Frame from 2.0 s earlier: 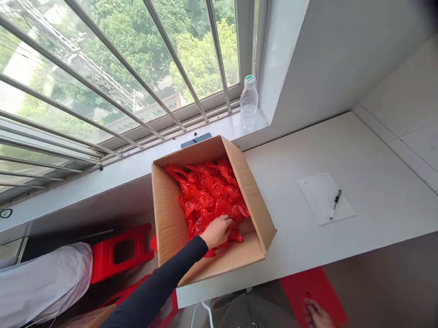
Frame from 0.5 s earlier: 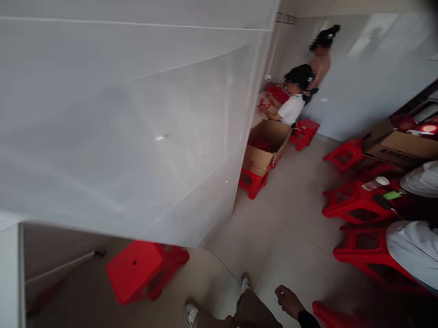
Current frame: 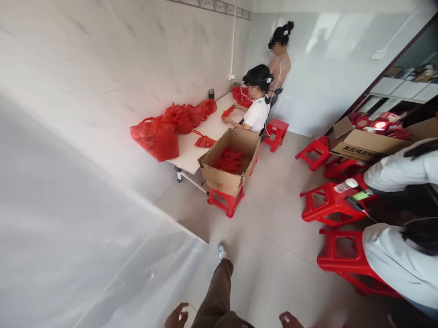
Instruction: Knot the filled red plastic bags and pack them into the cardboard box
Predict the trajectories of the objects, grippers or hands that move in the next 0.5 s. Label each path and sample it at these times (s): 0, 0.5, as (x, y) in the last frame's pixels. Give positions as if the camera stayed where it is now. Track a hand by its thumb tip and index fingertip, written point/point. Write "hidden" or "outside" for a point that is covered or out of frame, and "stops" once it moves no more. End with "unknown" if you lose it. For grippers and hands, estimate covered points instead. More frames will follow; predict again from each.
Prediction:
left hand: (194, 309)/(194, 305) (230, 187)/(231, 188)

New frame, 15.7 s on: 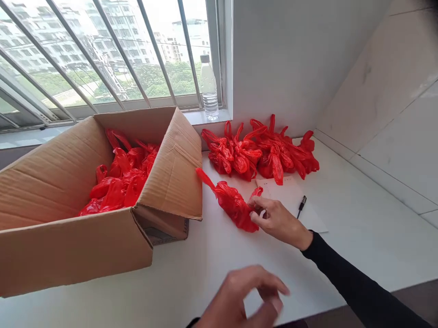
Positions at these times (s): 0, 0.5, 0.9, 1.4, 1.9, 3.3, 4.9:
single filled red plastic bag: (235, 206) (245, 225) (243, 234) (236, 248) (231, 256) (227, 258) (214, 279)
left hand: (253, 270)/(267, 265) (239, 222)/(241, 219) (234, 237)/(236, 241) (217, 249)/(218, 252) (218, 258)/(215, 243) (212, 254)/(215, 252) (205, 283)/(199, 258)
right hand: (254, 212)/(251, 213) (257, 226)/(258, 219) (259, 233)/(257, 227) (261, 241)/(260, 238) (252, 251)/(253, 250) (253, 237)/(254, 240) (258, 268)/(249, 273)

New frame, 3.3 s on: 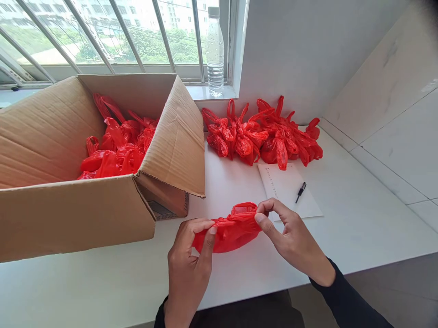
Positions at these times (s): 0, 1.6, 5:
single filled red plastic bag: (229, 232) (217, 251) (232, 252)
left hand: (214, 229)/(217, 227) (209, 254)/(201, 231) (182, 303)/(176, 267)
right hand: (257, 214)/(256, 217) (261, 242)/(254, 246) (317, 253)/(297, 223)

